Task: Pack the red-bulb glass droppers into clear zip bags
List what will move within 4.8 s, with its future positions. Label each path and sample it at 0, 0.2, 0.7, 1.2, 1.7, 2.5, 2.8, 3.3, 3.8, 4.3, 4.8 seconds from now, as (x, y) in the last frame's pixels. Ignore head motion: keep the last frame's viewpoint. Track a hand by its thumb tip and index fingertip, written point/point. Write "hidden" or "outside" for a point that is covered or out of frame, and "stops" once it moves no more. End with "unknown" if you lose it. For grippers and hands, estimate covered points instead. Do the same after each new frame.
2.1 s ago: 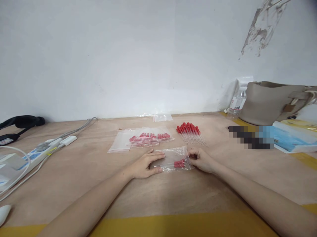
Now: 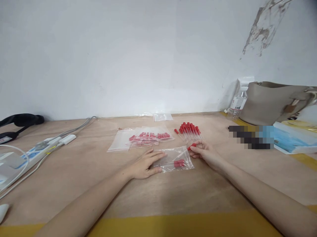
red-bulb glass dropper: (187, 150) (178, 158) hidden hidden hidden hidden hidden hidden hidden hidden hidden
red-bulb glass dropper: (180, 136) (180, 136) (180, 136) (177, 134) (196, 143) (175, 156) (172, 156) (171, 155) (171, 155) (171, 155) hidden
red-bulb glass dropper: hidden hidden hidden hidden hidden hidden hidden hidden (184, 127) (196, 141) (171, 155)
left hand: (163, 170)/(168, 154) (163, 171)/(168, 154) (162, 171)/(168, 158) (161, 171)/(169, 158) (162, 171)/(169, 158) (162, 171)/(167, 153) (162, 170)/(168, 154) (162, 171)/(167, 162) (162, 171)/(167, 161) stops
right hand: (190, 148)/(195, 146) (186, 156)/(189, 153) (187, 149)/(185, 149) (174, 131)/(178, 132) (193, 140)/(202, 134) (180, 154)/(179, 159) (180, 155)/(181, 159) (186, 131)/(187, 131) (183, 126)/(185, 130) (190, 142)/(199, 134) (185, 148)/(187, 147)

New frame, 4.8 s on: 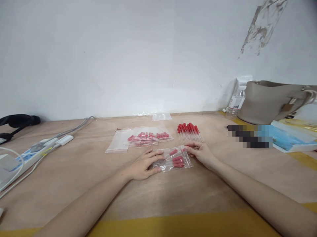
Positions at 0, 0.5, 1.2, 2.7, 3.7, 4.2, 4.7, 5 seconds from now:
clear zip bag: (172, 159) (172, 159) (186, 149) (162, 134) stops
clear zip bag: hidden hidden hidden (158, 179) (166, 159) stops
red-bulb glass dropper: hidden hidden hidden (183, 134) (191, 144) (182, 151) (177, 156) (179, 156)
right hand: (184, 148)/(186, 147) (183, 151)/(182, 145) (196, 141)/(190, 141) (182, 132)/(186, 136) (183, 148)/(192, 137) (182, 150)/(184, 149) (179, 158)/(180, 156) (180, 157)/(179, 159)

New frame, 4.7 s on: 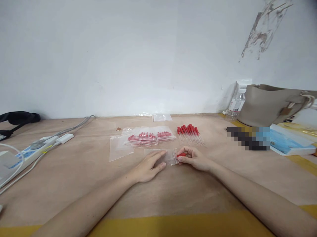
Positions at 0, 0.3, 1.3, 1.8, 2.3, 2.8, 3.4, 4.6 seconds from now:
clear zip bag: (165, 158) (167, 158) (169, 157) (173, 160) stops
red-bulb glass dropper: (177, 156) (179, 156) (170, 163) (171, 165) (171, 165) (171, 165) (171, 165) hidden
red-bulb glass dropper: hidden hidden hidden hidden (178, 134) (192, 145) (186, 150) (172, 162)
left hand: (165, 163)/(168, 151) (162, 169)/(166, 156) (163, 167)/(167, 155) (162, 169)/(169, 163) (162, 172)/(169, 163) (163, 171)/(169, 161) (163, 172)/(168, 156) (162, 168)/(168, 159)
right hand: (179, 159)/(180, 157) (181, 158)/(180, 159) (182, 153)/(184, 154) (187, 138)/(187, 139) (179, 134)/(179, 134) (188, 142)/(195, 128) (189, 144)/(192, 144) (187, 146)/(188, 145)

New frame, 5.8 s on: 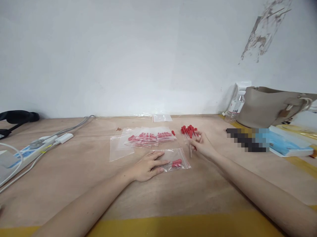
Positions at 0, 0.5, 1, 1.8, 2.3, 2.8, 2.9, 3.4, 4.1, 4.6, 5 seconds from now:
red-bulb glass dropper: (191, 142) (191, 145) (180, 152) (171, 159) (170, 159) (170, 159) (170, 159) (170, 159) (170, 159) (170, 159) hidden
red-bulb glass dropper: hidden hidden hidden hidden (185, 135) (182, 135) (181, 135) (181, 137) (192, 143) (190, 144) (185, 146)
left hand: (163, 170)/(169, 162) (163, 170)/(169, 162) (164, 170)/(169, 154) (164, 169)/(168, 154) (164, 169)/(169, 159) stops
right hand: (188, 139)/(193, 133) (189, 143)/(194, 138) (186, 145)/(186, 145) (179, 154)/(178, 155) (188, 147)/(187, 144) (184, 134)/(186, 135) (184, 134)/(186, 136) (182, 137)/(185, 137) (185, 145)/(196, 131) (188, 142)/(195, 139) (186, 143)/(190, 142)

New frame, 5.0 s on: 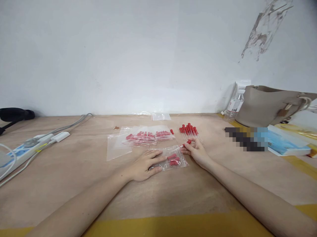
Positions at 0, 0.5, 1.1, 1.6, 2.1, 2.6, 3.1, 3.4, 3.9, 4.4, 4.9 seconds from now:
red-bulb glass dropper: (184, 145) (171, 155) (168, 157) (167, 157) hidden hidden hidden hidden hidden hidden hidden
red-bulb glass dropper: (174, 136) (174, 136) (174, 136) (174, 136) (171, 134) (170, 134) (189, 140) (191, 141) (177, 148) (176, 150) (173, 153)
right hand: (184, 143)/(189, 141) (179, 152)/(180, 147) (177, 152)/(177, 146) (182, 139)/(180, 137) (171, 133)/(172, 134) (171, 135)/(171, 131) (187, 135)/(191, 128) (190, 138)/(197, 135) (182, 144)/(186, 144) (180, 151)/(180, 148) (179, 154)/(180, 150)

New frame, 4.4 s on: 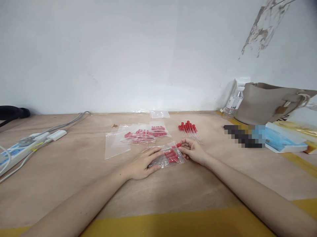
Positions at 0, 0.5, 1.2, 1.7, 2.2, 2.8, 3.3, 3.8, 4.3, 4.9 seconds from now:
clear zip bag: (167, 155) (167, 156) (167, 155) (167, 155) (168, 156) (170, 155) (181, 135) (162, 129) stops
clear zip bag: (117, 145) (117, 145) (117, 145) (117, 145) (117, 145) (117, 145) (117, 145) (118, 143) (109, 142) (172, 166)
right hand: (178, 149)/(179, 146) (178, 152)/(178, 148) (174, 150)/(170, 148) (173, 148)/(171, 149) (173, 147)/(174, 150) (174, 147)/(172, 147) (193, 133)/(191, 131) (171, 125)/(171, 124) (173, 140)/(176, 146) (194, 133)/(198, 132)

